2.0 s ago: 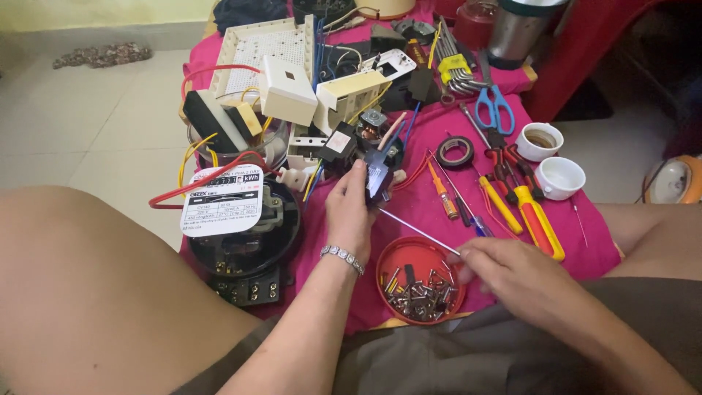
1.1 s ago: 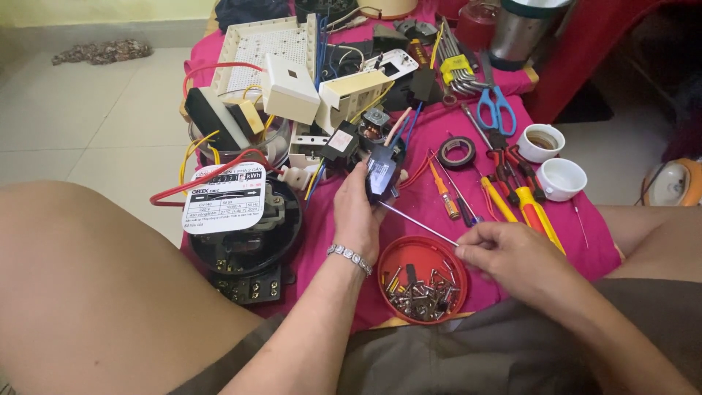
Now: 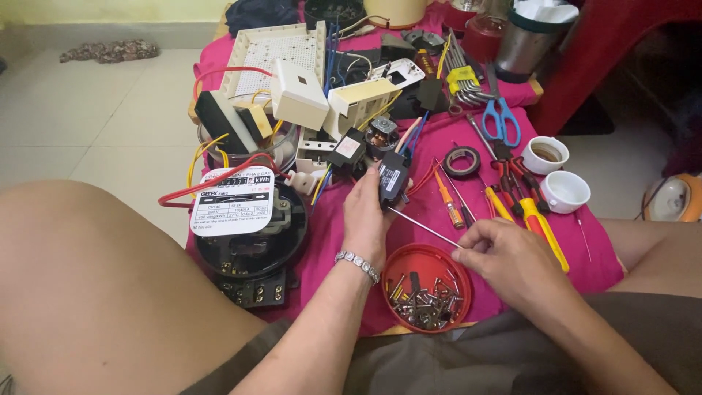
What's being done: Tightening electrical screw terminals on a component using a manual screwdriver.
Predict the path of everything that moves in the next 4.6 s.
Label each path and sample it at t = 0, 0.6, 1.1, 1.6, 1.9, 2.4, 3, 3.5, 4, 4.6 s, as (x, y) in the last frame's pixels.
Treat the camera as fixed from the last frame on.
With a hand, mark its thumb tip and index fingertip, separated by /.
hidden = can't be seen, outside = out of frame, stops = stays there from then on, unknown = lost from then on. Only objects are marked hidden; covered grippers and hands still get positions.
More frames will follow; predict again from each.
small black circuit breaker with wire stubs: (393, 178) (393, 175) (375, 171) (377, 175) (391, 183) (406, 188) (401, 179) (407, 178) stops
long screwdriver with clear red handle: (454, 244) (444, 239) (460, 228) (454, 238) (451, 231) stops
short folded red wire: (490, 208) (490, 208) hidden hidden hidden (491, 211) (477, 240) (466, 247) (458, 244) (457, 246)
left hand: (371, 166)/(383, 165) (373, 173)/(383, 162) (352, 164)/(372, 169) (355, 165)/(375, 170) (388, 170)/(398, 174) (405, 179)/(408, 181) (392, 164)/(397, 173) (397, 161)/(402, 174) stops
right hand: (461, 260)/(462, 251) (452, 252)/(454, 251) (470, 247)/(471, 235) (456, 219)/(453, 212) (506, 224)/(511, 225) (496, 222)/(503, 224) (469, 214)/(465, 202) (459, 229)/(477, 222) (447, 240)/(465, 235) (447, 237)/(466, 234)

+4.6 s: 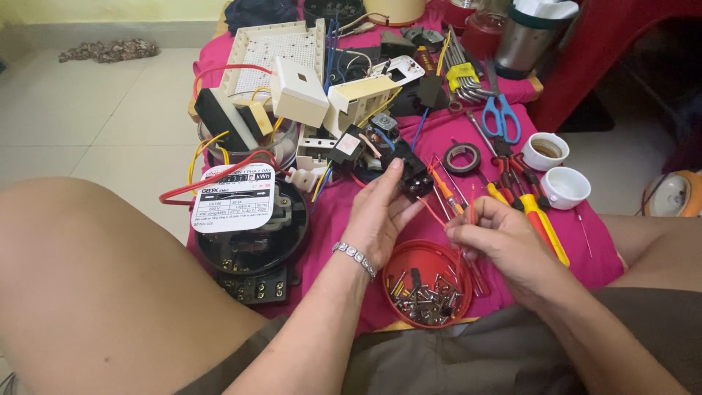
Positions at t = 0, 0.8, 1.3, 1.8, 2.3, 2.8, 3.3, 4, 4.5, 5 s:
small black circuit breaker with wire stubs: (409, 171) (410, 170) (409, 169) (406, 167) (411, 189) (429, 187) (443, 186) (449, 185) (445, 186) (439, 189)
short folded red wire: (457, 241) (451, 239) (441, 241) (395, 244) (388, 244) (394, 230) (408, 226) (411, 198) (413, 196) (411, 206)
left hand: (401, 158)/(404, 172) (405, 161)/(404, 168) (405, 158)/(393, 166) (408, 161)/(393, 161) (425, 210)/(408, 181) (394, 217)/(393, 193) (397, 229)/(399, 225) (403, 201)/(407, 190) (407, 187)/(408, 187) (404, 187)/(404, 192)
right hand: (447, 234)/(465, 230) (445, 236)/(456, 229) (431, 233)/(447, 227) (447, 174)/(449, 177) (400, 182)/(416, 181) (437, 157)/(436, 180) (456, 157)/(454, 179) (470, 154)/(460, 181) (467, 154)/(455, 182) (458, 156)/(448, 184)

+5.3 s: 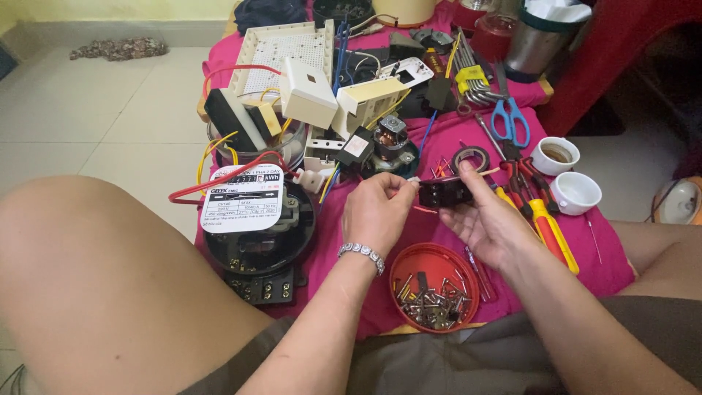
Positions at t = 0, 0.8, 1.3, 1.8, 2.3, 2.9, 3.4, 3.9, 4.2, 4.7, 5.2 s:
short folded red wire: (421, 208) (419, 209) (421, 196) (419, 197) (403, 201) (401, 200) (405, 200) stops
left hand: (413, 190)/(410, 196) (413, 191)/(410, 196) (415, 190)/(412, 189) (418, 203)/(415, 188) (427, 212)/(417, 196) (428, 217)/(416, 193) (424, 207)/(418, 189) (418, 219)/(419, 192) (409, 218)/(417, 192) (411, 208)/(417, 191) (407, 211)/(418, 189)
right hand: (464, 160)/(455, 186) (452, 162)/(448, 185) (454, 162)/(450, 185) (455, 164)/(453, 188) (447, 168)/(446, 192) (446, 170)/(443, 192) (447, 169)/(444, 193) (447, 168)/(448, 195) (447, 167)/(448, 194) stops

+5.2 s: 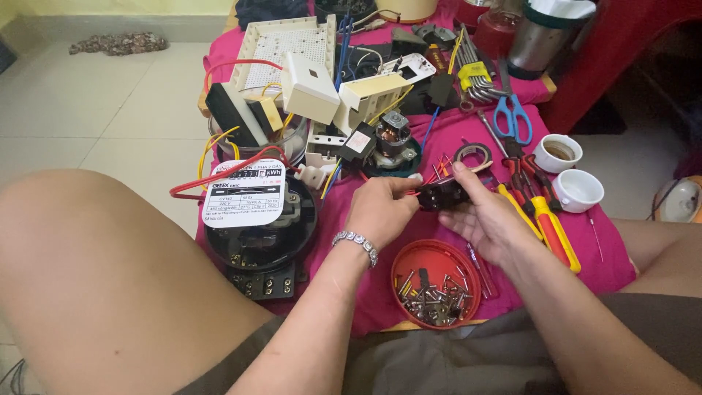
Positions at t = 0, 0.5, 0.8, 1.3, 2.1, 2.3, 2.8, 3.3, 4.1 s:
small black circuit breaker with wire stubs: (443, 195) (440, 194) (441, 192) (443, 187) (445, 179) (444, 180) (444, 181) (444, 181) (440, 185)
short folded red wire: (410, 194) (405, 192) (405, 193) (400, 186) (407, 182) (405, 183) (405, 184) (414, 176) hidden
left hand: (407, 207)/(419, 185) (408, 208)/(418, 185) (410, 202)/(413, 177) (408, 197)/(413, 182) (415, 189)/(414, 190) (415, 190)/(413, 190) (408, 193)/(412, 190) (410, 181)/(414, 175) (412, 192)/(408, 178)
right hand: (452, 160)/(452, 189) (453, 160)/(451, 188) (455, 159)/(449, 185) (465, 158)/(452, 183) (475, 154)/(455, 175) (471, 155)/(452, 175) (470, 153)/(452, 175) (473, 154)/(452, 175) (452, 156)/(444, 179)

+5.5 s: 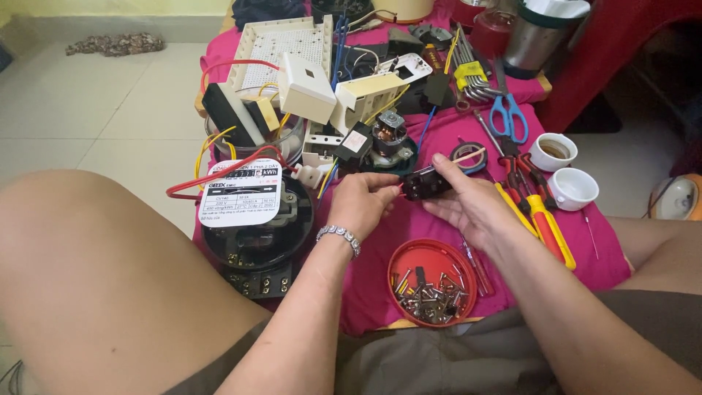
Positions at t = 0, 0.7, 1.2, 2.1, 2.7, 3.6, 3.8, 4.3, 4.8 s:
small black circuit breaker with wire stubs: (426, 183) (423, 185) (420, 184) (422, 185) (415, 190) stops
long screwdriver with clear red handle: (465, 240) (465, 240) (465, 240) (465, 240) (465, 240) (465, 240) (465, 240) (482, 223) (540, 252)
short folded red wire: (397, 192) (393, 189) hidden hidden hidden (364, 258) stops
small orange tester screwdriver: hidden hidden hidden hidden hidden (464, 192) (478, 189) (466, 196) (466, 196)
left hand: (395, 196)/(397, 183) (393, 202)/(393, 183) (406, 198)/(395, 184) (397, 199)/(391, 183) (397, 206)/(388, 192) (394, 207)/(383, 198) stops
right hand: (431, 154)/(438, 178) (428, 157)/(433, 181) (424, 158)/(429, 181) (426, 159)/(431, 182) (417, 166)/(429, 184) (463, 215)/(477, 223) (480, 204)/(496, 200) (473, 233)/(487, 226) (520, 261)/(507, 237)

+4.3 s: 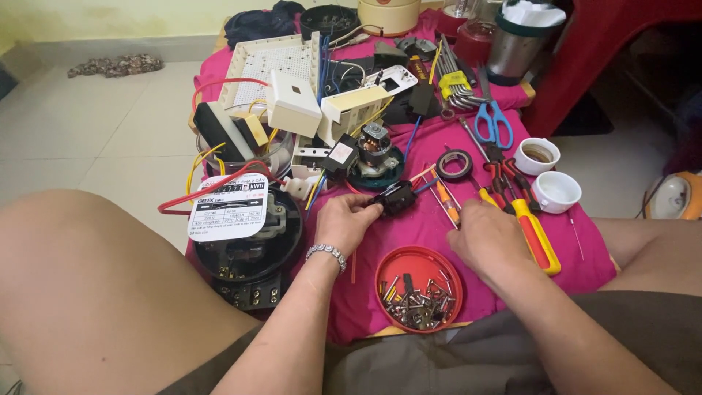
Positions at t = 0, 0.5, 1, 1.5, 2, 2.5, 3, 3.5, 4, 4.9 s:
long screwdriver with clear red handle: (453, 225) (498, 250) (457, 255) (455, 251) (452, 250) (445, 248) (443, 250) (443, 254) (445, 252) (435, 245)
right hand: (458, 235)/(472, 228) (501, 261)/(490, 238) (466, 264)/(451, 248) (474, 262)/(458, 248) (471, 259)/(457, 243) (464, 259)/(453, 246) (463, 258)/(450, 249) (460, 264)/(453, 255) (468, 260)/(461, 270) (450, 259)/(452, 261)

